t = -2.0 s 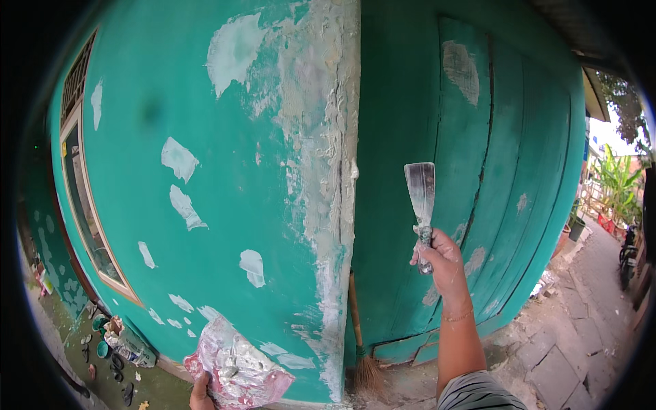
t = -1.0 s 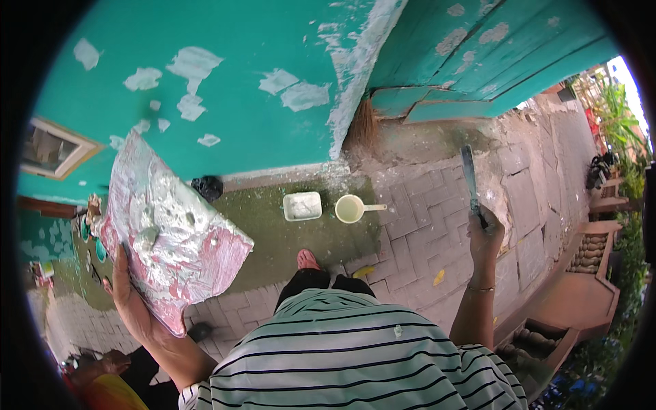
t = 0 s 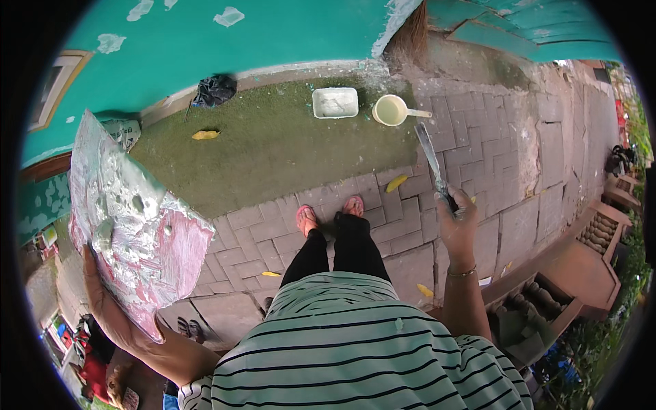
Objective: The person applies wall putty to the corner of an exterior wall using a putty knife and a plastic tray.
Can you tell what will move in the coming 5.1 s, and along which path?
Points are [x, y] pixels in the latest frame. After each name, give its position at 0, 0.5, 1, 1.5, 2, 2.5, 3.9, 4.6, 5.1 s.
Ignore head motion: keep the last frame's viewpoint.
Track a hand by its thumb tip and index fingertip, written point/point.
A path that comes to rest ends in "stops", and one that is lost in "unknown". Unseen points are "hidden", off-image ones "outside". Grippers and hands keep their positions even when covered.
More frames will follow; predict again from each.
metal putty knife with dark handle: [435, 167] [426, 116] [382, 19] hidden hidden hidden hidden hidden hidden
red plastic tray smeared with white putty: [136, 228] [161, 128] [196, 17] outside hidden hidden hidden hidden hidden
left hand: [89, 255]/[96, 226] [93, 153]/[111, 126] [135, 22]/[164, 16] unknown
right hand: [440, 197]/[444, 188] [432, 144]/[434, 137] [400, 42]/[397, 47] unknown

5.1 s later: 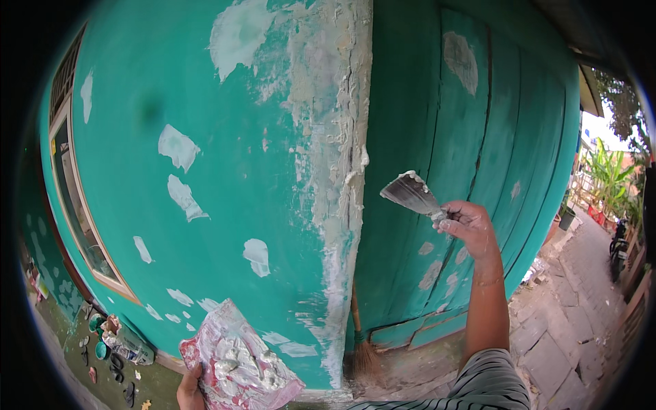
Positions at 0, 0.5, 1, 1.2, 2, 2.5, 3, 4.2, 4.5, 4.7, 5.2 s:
metal putty knife with dark handle: [425, 203] [393, 140] [384, 161] [396, 173] [392, 170] [401, 124] [396, 161] [395, 224] [394, 201] [398, 172] [405, 117]
red plastic tray smeared with white putty: [237, 363] [250, 370] [244, 375] [244, 377] [239, 372] [239, 369] [234, 375] [249, 377] stops
left hand: [197, 366]/[206, 350] [208, 374]/[217, 358] [204, 380]/[212, 364] [204, 383]/[212, 366] [201, 381]/[207, 366] [201, 379]/[208, 365] [196, 386]/[204, 370] [207, 383]/[216, 369] stops
right hand: [443, 223]/[437, 210] [426, 160]/[414, 140] [416, 177]/[407, 158] [417, 199]/[413, 176] [420, 179]/[417, 164] [425, 143]/[422, 124] [409, 179]/[402, 166] [422, 229]/[414, 216] [417, 206]/[410, 195] [420, 181]/[416, 168] [425, 129]/[421, 126]

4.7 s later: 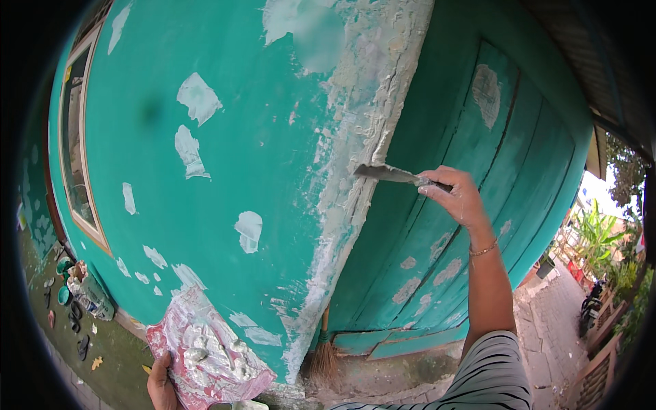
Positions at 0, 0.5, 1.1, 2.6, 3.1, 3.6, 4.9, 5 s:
metal putty knife with dark handle: [403, 177] [422, 127] [422, 160] [440, 63] [414, 147] [408, 211] [399, 240] [388, 252]
red plastic tray smeared with white putty: [207, 354] [204, 351] [198, 351] [202, 332] [179, 321] [170, 317] [203, 314] [204, 314]
left hand: [163, 353]/[174, 339] [162, 352]/[173, 336] [157, 354]/[168, 338] [160, 333]/[171, 320] [141, 316]/[155, 307] [132, 309]/[147, 301] [163, 303]/[177, 297] [166, 303]/[179, 296]
right hand: [422, 191]/[421, 178] [438, 143]/[434, 140] [440, 171]/[438, 162] [466, 88]/[457, 68] [445, 167]/[432, 148] [414, 225]/[411, 212] [412, 253]/[416, 237] [405, 261]/[407, 243]

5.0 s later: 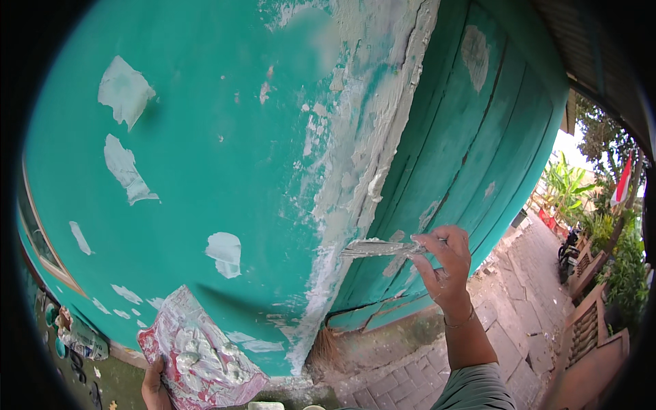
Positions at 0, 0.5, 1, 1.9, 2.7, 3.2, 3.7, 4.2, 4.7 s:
metal putty knife with dark handle: [395, 248] [404, 192] [454, 104] [395, 181] [366, 256] [425, 137] [426, 135] [425, 110] [387, 150]
red plastic tray smeared with white putty: [199, 355] [199, 360] [194, 362] [189, 376] [186, 371] [185, 370] [186, 359] [193, 359] [197, 362]
left hand: [155, 358]/[165, 342] [156, 364]/[166, 349] [152, 372]/[160, 352] [152, 393]/[156, 371] [154, 387]/[161, 369] [150, 384]/[155, 364] [153, 379]/[160, 360] [160, 380]/[166, 364] [163, 385]/[170, 370]
right hand: [415, 254]/[418, 236] [420, 202]/[424, 185] [459, 132]/[466, 111] [411, 192]/[414, 172] [393, 258]/[392, 246] [440, 164]/[449, 149] [420, 164]/[428, 139] [433, 135]/[428, 114] [390, 169]/[378, 157]

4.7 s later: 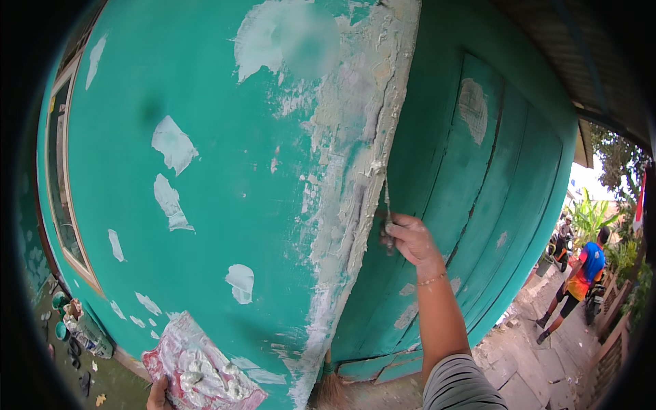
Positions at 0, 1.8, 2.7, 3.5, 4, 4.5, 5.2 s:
metal putty knife with dark handle: [387, 208] [392, 243] [434, 168] [399, 198] [388, 168] [358, 234] [416, 106]
red plastic tray smeared with white putty: [201, 369] [197, 375] [182, 374] [186, 376] [207, 383] [219, 376] [212, 371]
left hand: [163, 378]/[174, 369] [160, 384]/[171, 373] [149, 380]/[164, 365] [155, 391]/[165, 382] [179, 403]/[180, 389] [189, 393]/[192, 380] [179, 381]/[186, 368]
right hand: [389, 225]/[380, 214] [414, 257]/[414, 236] [451, 198]/[450, 174] [423, 213]/[414, 196] [402, 187]/[392, 181] [365, 245]/[355, 253] [434, 131]/[430, 102]

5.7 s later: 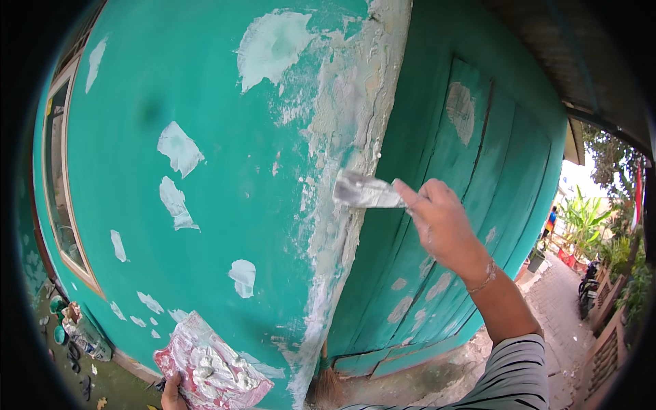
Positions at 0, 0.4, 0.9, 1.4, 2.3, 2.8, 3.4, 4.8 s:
metal putty knife with dark handle: [383, 196] [388, 161] [390, 190] [380, 215] [341, 307] [378, 202] [373, 241] [349, 273]
left hand: [174, 374]/[183, 360] [178, 370]/[189, 357] [174, 367]/[184, 355] [177, 364]/[186, 353] [168, 367]/[178, 357] [166, 369]/[175, 357] [165, 363]/[174, 352] [178, 357]/[185, 346]
right hand: [419, 205]/[400, 179] [411, 186]/[397, 158] [410, 210]/[398, 183] [403, 231]/[390, 206] [366, 314]/[353, 298] [395, 221]/[388, 208] [385, 251]/[388, 243] [357, 284]/[350, 289]

